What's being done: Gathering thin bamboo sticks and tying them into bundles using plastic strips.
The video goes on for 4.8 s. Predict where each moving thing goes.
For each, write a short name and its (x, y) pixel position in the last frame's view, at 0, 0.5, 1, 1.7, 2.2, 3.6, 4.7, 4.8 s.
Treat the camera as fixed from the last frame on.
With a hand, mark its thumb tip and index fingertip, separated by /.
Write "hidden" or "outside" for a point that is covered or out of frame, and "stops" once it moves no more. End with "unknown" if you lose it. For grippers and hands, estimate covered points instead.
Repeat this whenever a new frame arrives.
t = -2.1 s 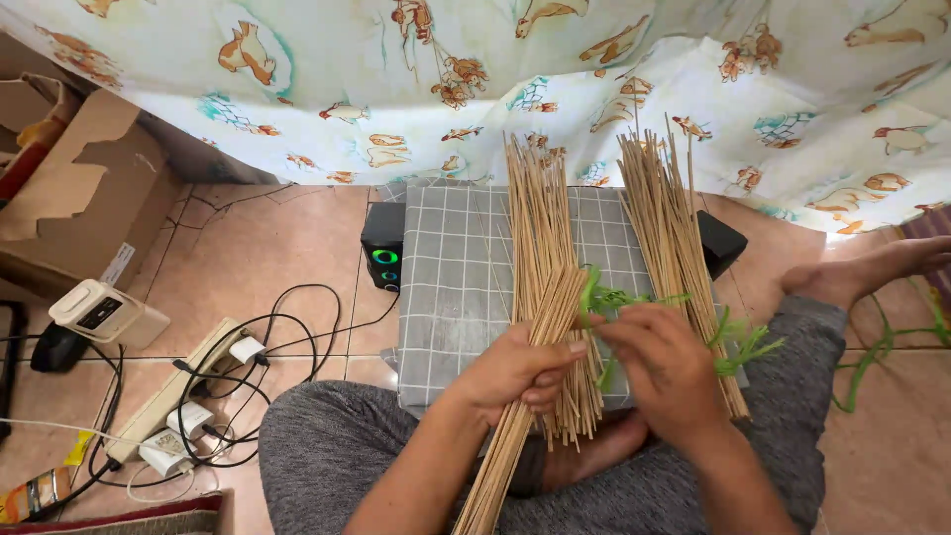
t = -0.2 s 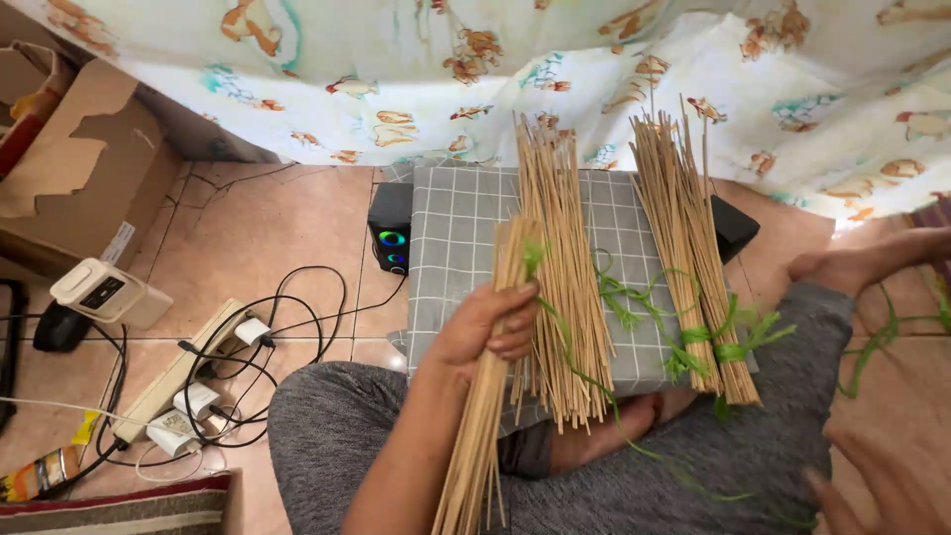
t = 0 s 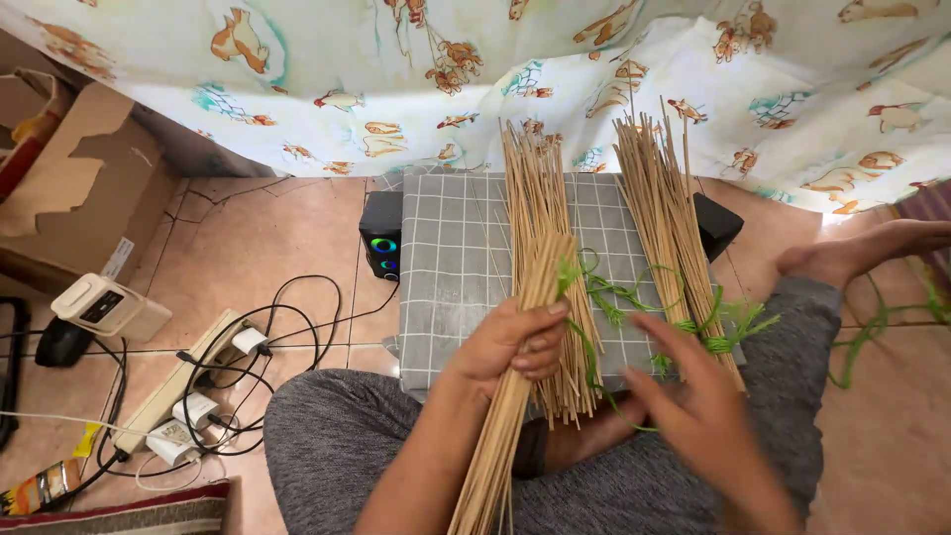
bundle of thin bamboo sticks: (499, 431) (497, 435) (605, 345) (342, 385) (528, 419) (491, 484) (306, 371) (337, 394)
green plastic strip: (585, 349) (628, 306) (747, 296) (766, 520) (703, 433) (558, 358) (603, 402) (604, 421)
left hand: (560, 312)/(548, 324) (574, 318)/(589, 312) (595, 392)/(586, 378) (522, 383)/(514, 381) (512, 441)/(500, 428) (599, 441)/(588, 405) (550, 412)/(536, 417) (597, 452)/(555, 425)
right hand: (631, 379)/(637, 318) (652, 328)/(646, 321) (785, 287)/(753, 242) (604, 368)/(584, 314) (534, 403)/(542, 404) (590, 385)/(579, 362) (644, 386)/(625, 370) (614, 355)/(598, 352)

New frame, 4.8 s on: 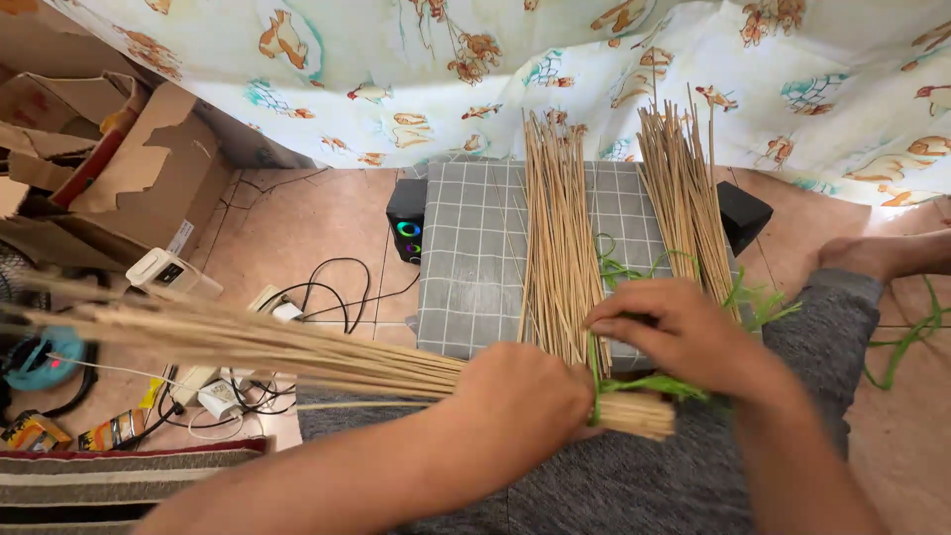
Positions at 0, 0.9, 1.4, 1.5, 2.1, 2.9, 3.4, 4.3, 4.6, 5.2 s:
bundle of thin bamboo sticks: (349, 363) (331, 337) (365, 349) (337, 339) (359, 349) (396, 378) (380, 388) (528, 459) (536, 458) (537, 461)
green plastic strip: (597, 394) (553, 356) (573, 373) (566, 361) (569, 382) (577, 375) (596, 429) (584, 355) (603, 354) (589, 351)
left hand: (591, 423)/(551, 398) (518, 344)/(509, 351) (539, 364)/(527, 364) (528, 348)/(519, 357) (533, 367)/(524, 374) (547, 386)/(532, 358) (558, 409)/(549, 408) (599, 380)/(592, 314) (583, 357)/(598, 369) (570, 318)/(565, 332)
right hand: (608, 331)/(593, 328) (565, 445)/(574, 452) (574, 427)/(567, 438) (598, 450)/(587, 431) (620, 467)/(596, 440) (576, 431)/(560, 431) (597, 368)/(592, 370) (620, 345)/(621, 366) (634, 344)/(623, 349) (722, 328)/(614, 321)

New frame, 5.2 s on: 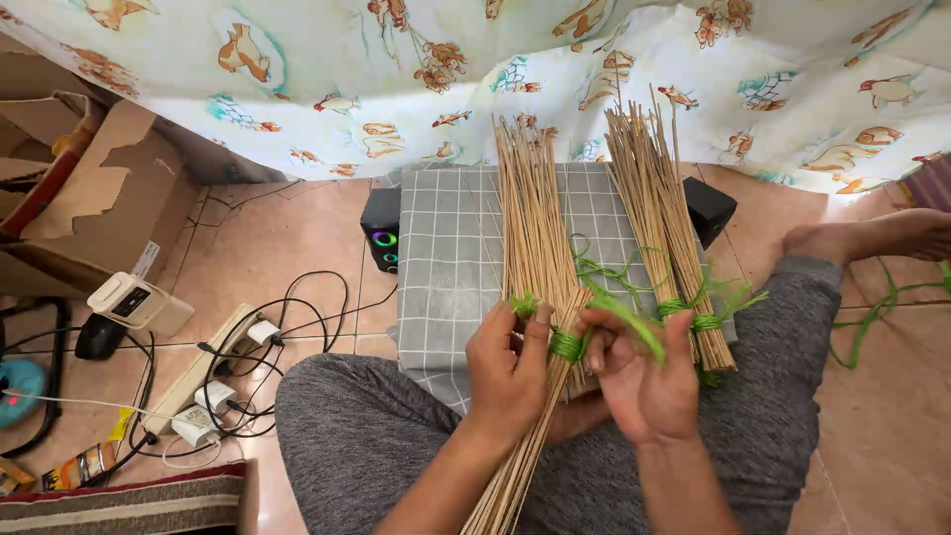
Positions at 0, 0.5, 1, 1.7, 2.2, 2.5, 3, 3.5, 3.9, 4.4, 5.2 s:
left hand: (545, 314)/(542, 328) (567, 353)/(569, 329) (545, 319)/(557, 321) (536, 342)/(556, 334) (560, 350)/(564, 336) (563, 337)/(567, 318) (540, 343)/(545, 332) (535, 342)/(546, 345) (543, 343)/(552, 342) (544, 335)/(548, 338) (527, 340)/(538, 351)
right hand: (691, 314)/(589, 314) (575, 361)/(554, 319) (568, 352)/(558, 329) (560, 349)/(550, 331) (572, 309)/(565, 314) (577, 310)/(571, 315) (570, 352)/(598, 273) (565, 364)/(560, 332) (566, 353)/(568, 349) (589, 346)/(589, 340) (556, 361)/(559, 329)

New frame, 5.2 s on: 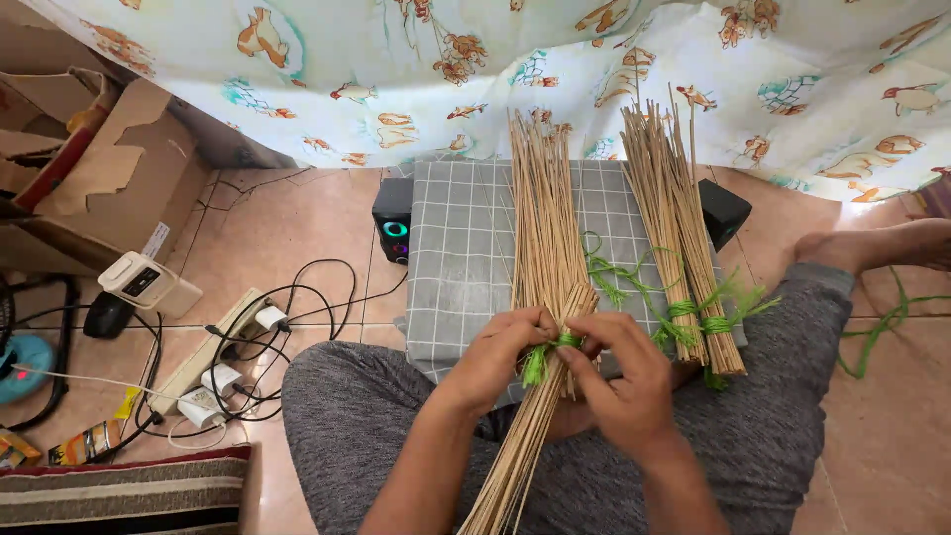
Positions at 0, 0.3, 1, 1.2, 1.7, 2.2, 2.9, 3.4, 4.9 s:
bundle of thin bamboo sticks: (525, 438) (527, 442) (524, 436) (526, 436) (589, 402) (745, 233) (683, 214) (682, 225) (682, 225)
bundle of thin bamboo sticks: (548, 245) (548, 245) (548, 245) (548, 245) (548, 245) (548, 245) (548, 245) (537, 245) (529, 242)
green plastic strip: (563, 342) (573, 365) (566, 338) (569, 346) (793, 310) (759, 354) (705, 297) (695, 300) (695, 300)
left hand: (537, 334)/(547, 346) (539, 339)/(557, 345) (535, 310)/(541, 308) (541, 321)/(546, 320) (449, 263)/(455, 226) (516, 269)/(522, 259) (511, 285)/(496, 268) (509, 297)/(498, 285) (518, 303)/(530, 295)
right hand: (566, 356)/(570, 324) (551, 365)/(549, 326) (611, 376)/(597, 350) (603, 368)/(595, 333) (769, 367)/(765, 321) (739, 335)/(771, 307) (699, 286)/(721, 254) (567, 298)/(573, 275) (536, 330)/(552, 289)

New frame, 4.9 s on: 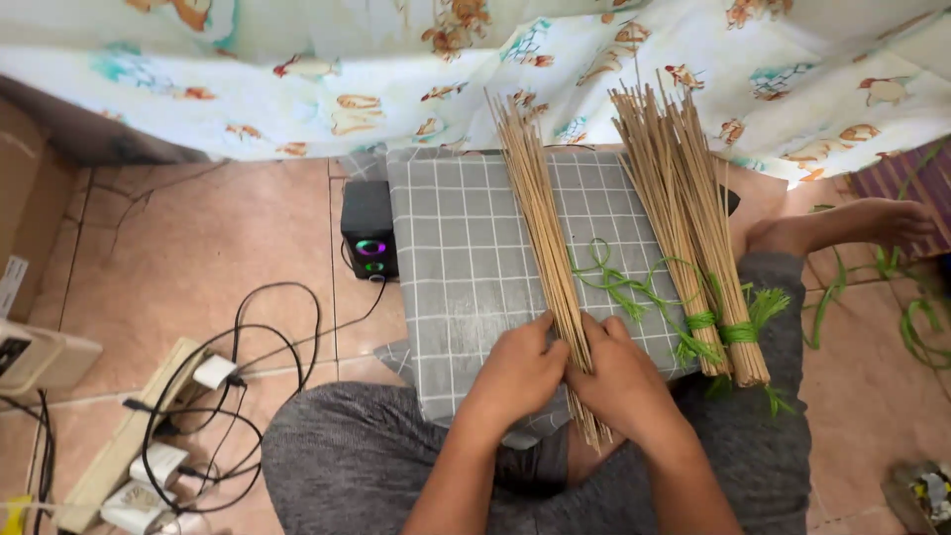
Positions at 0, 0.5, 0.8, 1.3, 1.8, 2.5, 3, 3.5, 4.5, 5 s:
bundle of thin bamboo sticks: (553, 267) (561, 270) (554, 285) (570, 304) (502, 250) (654, 177) (613, 179) (495, 200) (582, 195) (576, 201)
left hand: (557, 347)/(561, 330) (561, 356)/(561, 320) (548, 354)/(551, 324) (551, 346)/(540, 323) (595, 321)/(598, 294) (620, 283)/(603, 280) (613, 281)/(602, 283) (624, 317)/(611, 308) (674, 458)/(663, 455) unknown
right hand: (566, 367)/(575, 316) (573, 373)/(588, 318) (582, 386)/(597, 315) (608, 396)/(596, 329) (579, 408)/(562, 328) (580, 365)/(575, 330) (578, 369)/(584, 326) (557, 391)/(564, 326) (589, 366)/(583, 319) (571, 382)/(557, 336)

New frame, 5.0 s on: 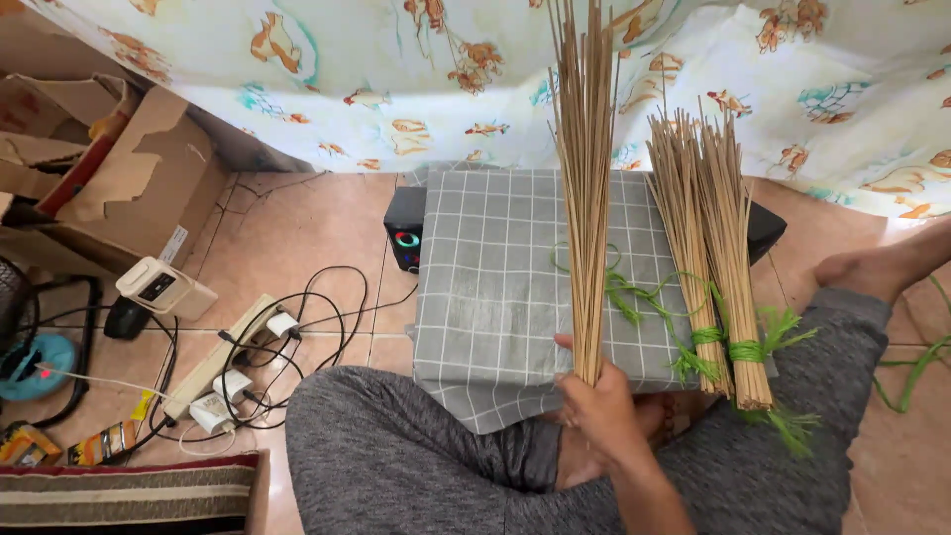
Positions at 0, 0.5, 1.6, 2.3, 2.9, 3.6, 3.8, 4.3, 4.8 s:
bundle of thin bamboo sticks: (587, 215) (546, 275) (501, 197) (576, 217) (449, 228) (397, 227) (452, 229) (428, 233) (499, 201)
green plastic strip: (624, 290) (624, 290) (586, 262) (547, 354) (587, 295) (566, 311) (575, 293) (556, 290) (535, 289)
right hand: (562, 387)/(557, 342) (532, 395)/(518, 369) (594, 290)/(596, 287) (593, 342)/(592, 327) (838, 340)/(850, 318) (770, 298)/(804, 257) (684, 346)/(676, 312) (662, 315)/(650, 306) (564, 317)/(554, 304)

